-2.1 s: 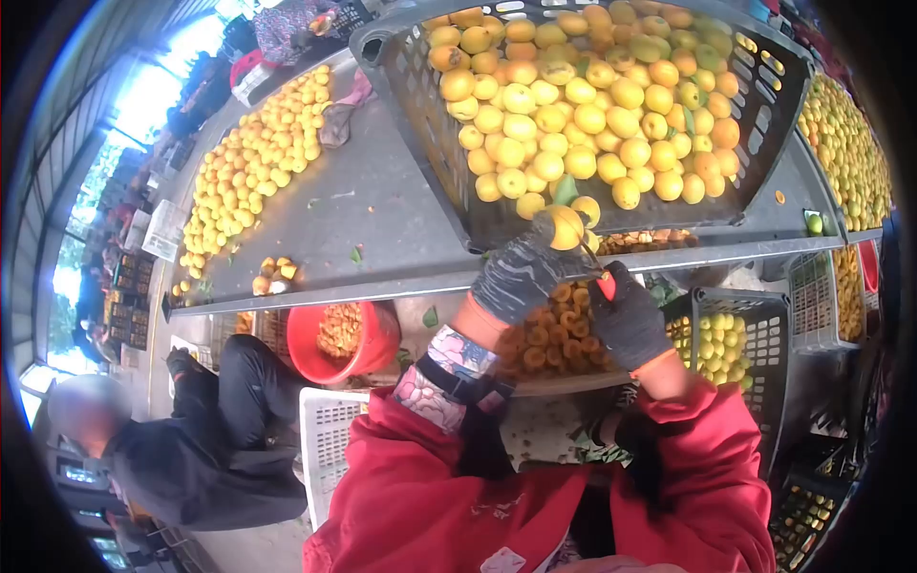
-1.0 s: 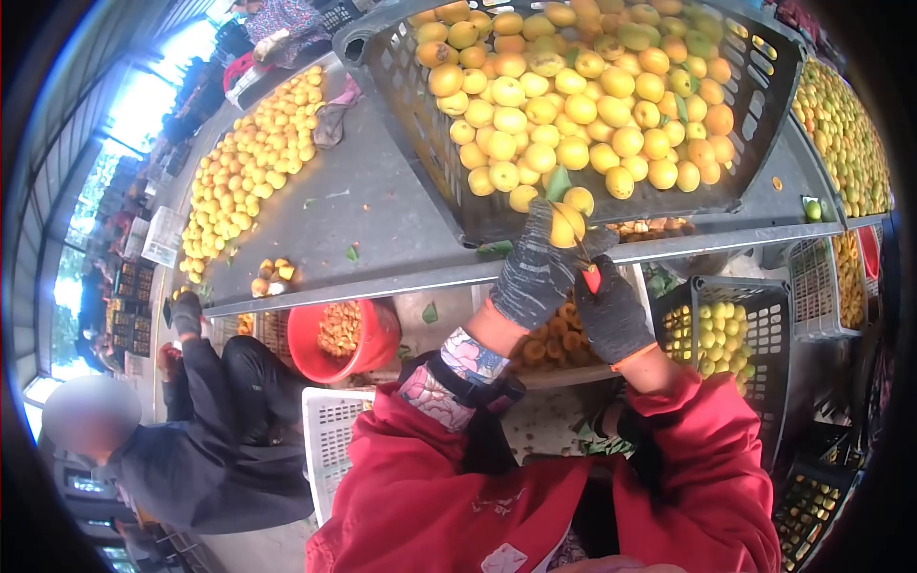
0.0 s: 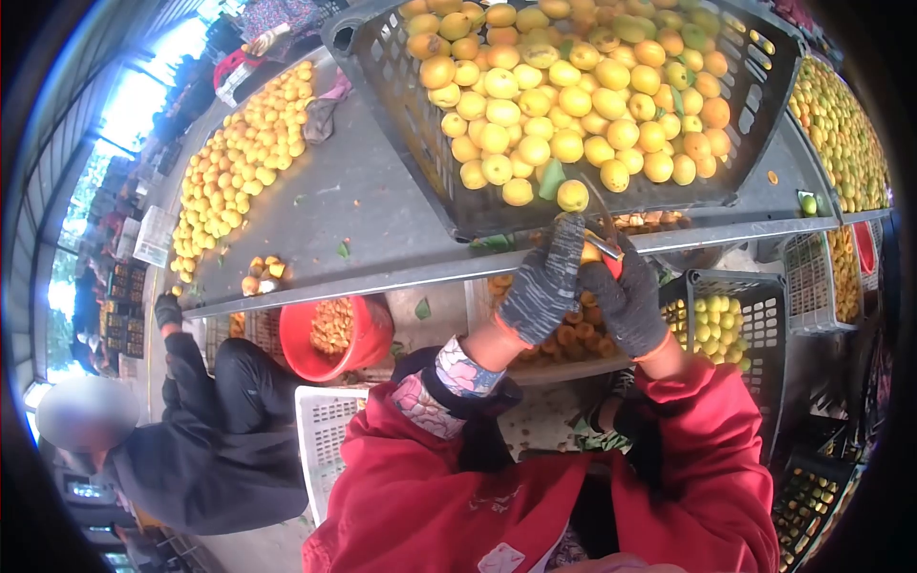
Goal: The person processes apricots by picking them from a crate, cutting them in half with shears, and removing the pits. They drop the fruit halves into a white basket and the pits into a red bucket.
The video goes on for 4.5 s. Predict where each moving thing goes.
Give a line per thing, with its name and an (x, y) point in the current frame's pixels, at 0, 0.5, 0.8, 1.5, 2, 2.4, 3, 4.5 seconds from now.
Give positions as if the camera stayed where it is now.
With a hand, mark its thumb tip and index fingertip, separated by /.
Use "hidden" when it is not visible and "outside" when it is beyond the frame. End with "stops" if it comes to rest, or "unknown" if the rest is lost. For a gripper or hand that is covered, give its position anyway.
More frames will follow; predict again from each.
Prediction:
red-handled curved pitting knife: (606, 246) (642, 214) (657, 203) (726, 215) (732, 237) (722, 232) (741, 220) (623, 253)
yellow apricot: (586, 251) (604, 219) (604, 227) (596, 271) (612, 301) (585, 301) (619, 286) (590, 291)
left hand: (580, 259)/(579, 219) (601, 236)/(594, 195) (596, 246)/(588, 207) (596, 251)/(616, 262) (604, 302)/(615, 280) (584, 293)/(592, 256) (616, 271)/(626, 264) (600, 283)/(605, 245)
right hand: (584, 267)/(590, 233) (626, 218)/(611, 247) (658, 208)/(631, 241) (696, 196)/(678, 220) (701, 213)/(690, 240) (700, 211)/(682, 221) (721, 191)/(706, 204) (615, 259)/(618, 227)

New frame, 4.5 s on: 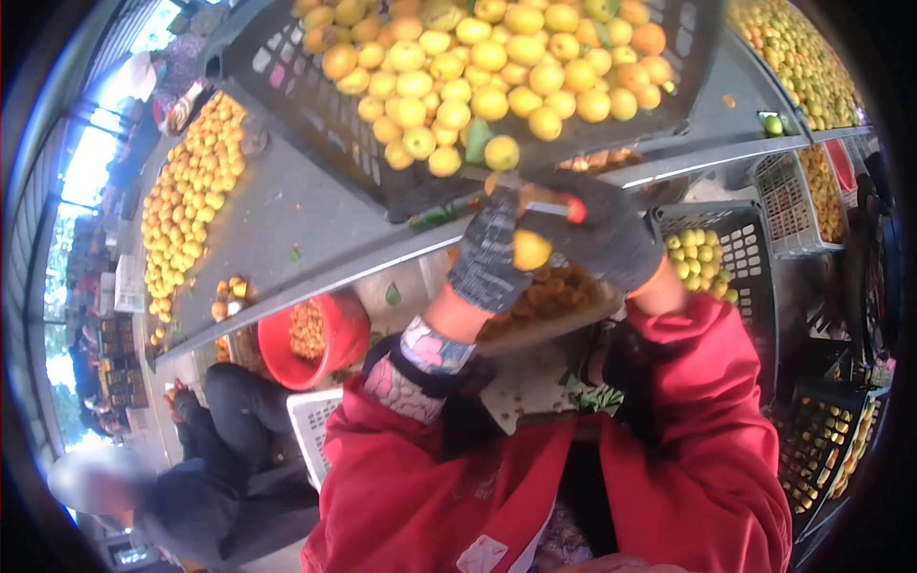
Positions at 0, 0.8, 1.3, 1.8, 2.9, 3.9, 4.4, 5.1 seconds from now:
red-handled curved pitting knife: (552, 205) (632, 130) (635, 136) (628, 147) (659, 132) (635, 149) (631, 147) (650, 124)
yellow apricot: (529, 251) (503, 269) (494, 243) hidden (527, 257) hidden hidden hidden
left hand: (540, 240)/(535, 199) (507, 278)/(513, 256) (505, 248)/(495, 241) (498, 263)/(488, 257) (528, 258)/(524, 248) (474, 274)/(460, 271) (479, 273)/(466, 268) (466, 154)/(454, 134)
right hand: (542, 213)/(542, 176) (603, 145)/(610, 117) (609, 143)/(623, 127) (601, 152)/(612, 131) (620, 137)/(620, 127) (602, 147)/(613, 129) (608, 154)/(619, 132) (626, 134)/(629, 123)

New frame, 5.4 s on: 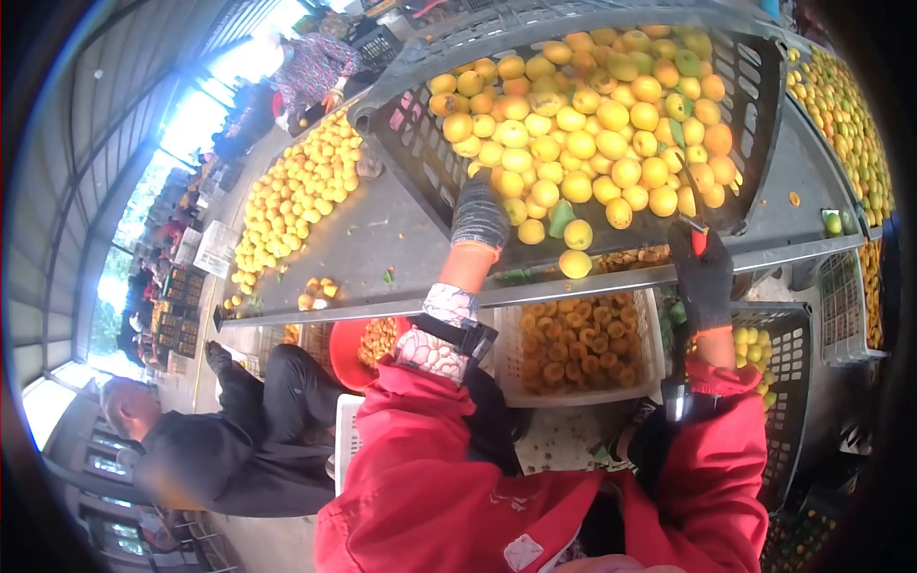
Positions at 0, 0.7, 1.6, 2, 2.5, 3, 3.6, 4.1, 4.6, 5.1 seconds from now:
red-handled curved pitting knife: (698, 229) (694, 237) (650, 243) (620, 266) (606, 278) (607, 282) (608, 279) (606, 282) (608, 280) (609, 265)
yellow apricot: hidden (501, 171) (569, 255) (578, 272) (576, 274) (578, 277) (574, 276) (577, 276) (577, 276) (583, 268)
left hand: (506, 194)/(488, 169) (523, 182)/(486, 155) (587, 274)/(571, 233) (598, 302)/(591, 245) (589, 302)/(585, 253) (585, 304)/(584, 260) (583, 305)/(581, 261) (580, 302)/(579, 259) (584, 303)/(578, 253) (595, 292)/(594, 244)
right hand: (676, 232)/(681, 224) (673, 240)/(680, 230) (639, 261)/(642, 256) (607, 288)/(610, 279) (600, 294)/(608, 281) (599, 293)/(609, 277) (603, 288)/(613, 265) (600, 291)/(610, 271) (599, 291)/(613, 265) (601, 304)/(593, 301)

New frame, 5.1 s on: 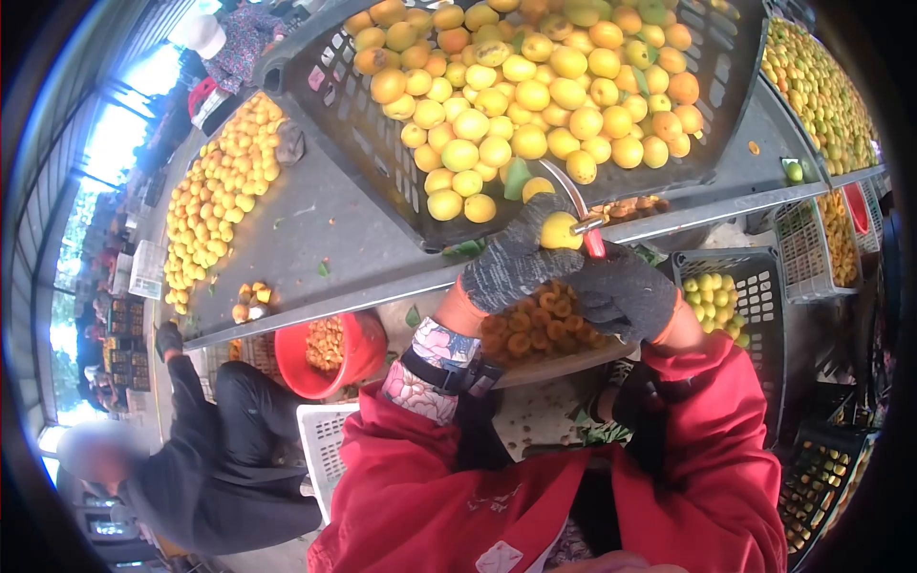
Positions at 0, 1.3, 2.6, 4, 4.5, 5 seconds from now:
red-handled curved pitting knife: (589, 226) (574, 245) (575, 252) (576, 251) (613, 234) (607, 240)
yellow apricot: (560, 232) (517, 200) (524, 206) (534, 202) (570, 245) (576, 236)
left hand: (577, 259)/(569, 204) (528, 219)/(534, 185) (532, 213)/(542, 196) (516, 195)/(545, 186) (559, 252)/(574, 213) (564, 234)/(570, 202)
right hand: (586, 272)/(574, 269) (564, 261)/(573, 250) (552, 282)/(561, 269) (555, 272)/(560, 261) (571, 268)/(574, 233) (574, 250)/(565, 230)

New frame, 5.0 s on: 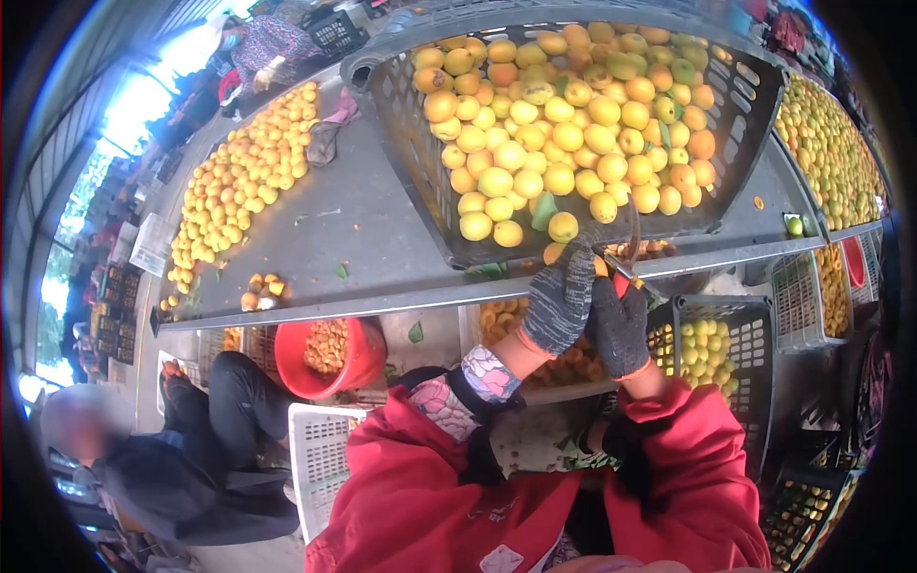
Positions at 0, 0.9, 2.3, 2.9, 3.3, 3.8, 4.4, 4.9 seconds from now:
red-handled curved pitting knife: (625, 272) (617, 271) (651, 250) (679, 253) (728, 259) (731, 260) (718, 262) (705, 262)
yellow apricot: (598, 266) (592, 267) (593, 257) (583, 279) (615, 322) (618, 320) (614, 331) (609, 328)
left hand: (588, 263)/(596, 237) (589, 266)/(591, 234) (585, 256)/(587, 234) (589, 285)/(585, 253) (609, 299)/(621, 295) (624, 317)/(630, 314) (617, 330)/(624, 289) (624, 336)/(627, 286)
right hand: (595, 278)/(588, 261) (589, 282)/(585, 262) (631, 259)/(615, 288) (644, 252)/(632, 245) (707, 234)/(688, 260) (705, 233)/(691, 257) (684, 238)/(679, 266) (663, 242)/(663, 273)

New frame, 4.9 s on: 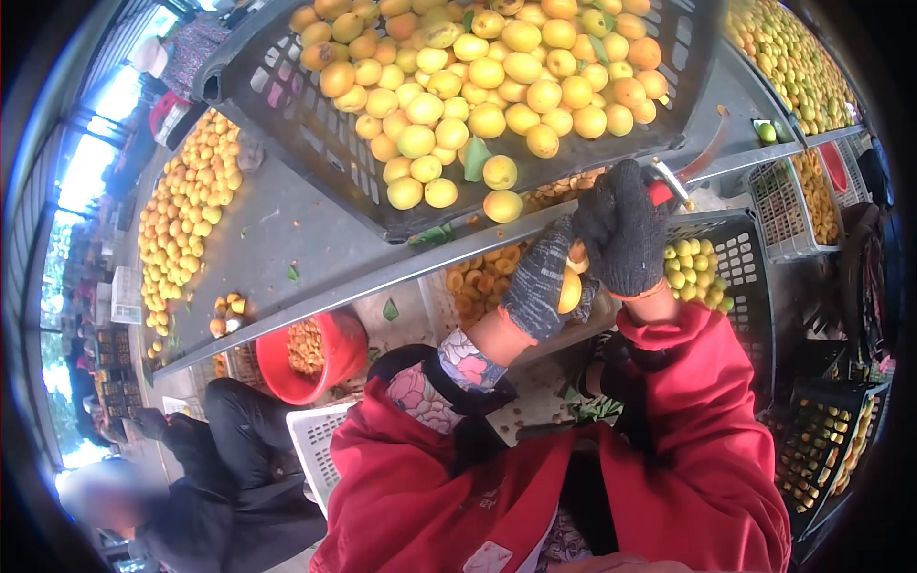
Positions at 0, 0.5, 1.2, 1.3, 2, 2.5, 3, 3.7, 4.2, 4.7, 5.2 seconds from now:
red-handled curved pitting knife: (671, 185) (656, 205) (638, 179) (575, 209) (611, 156) (534, 239) (631, 178) (649, 156) (631, 162) (614, 173) (607, 178)
yellow apricot: (572, 276) (561, 278) (553, 257) (537, 257) (534, 257) (451, 282) (538, 262) hidden hidden hidden hidden
left hand: (591, 282)/(583, 226) (598, 287)/(601, 241) (570, 262)/(562, 222) (560, 259)/(548, 215) (559, 271)/(555, 228) (528, 247)/(517, 194) (547, 271)/(538, 235) (481, 294)/(469, 277) (484, 293)/(476, 275) (482, 282)/(469, 265) (465, 275)/(457, 266)
right hand: (613, 169)/(620, 206) (592, 193)/(595, 213) (584, 191)/(578, 176) (552, 231)/(549, 194) (579, 182)/(589, 169) (529, 264)/(535, 222) (593, 203)/(587, 169) (601, 174)/(598, 164) (589, 182)/(586, 166) (585, 178)/(583, 161) (577, 192)/(579, 171)

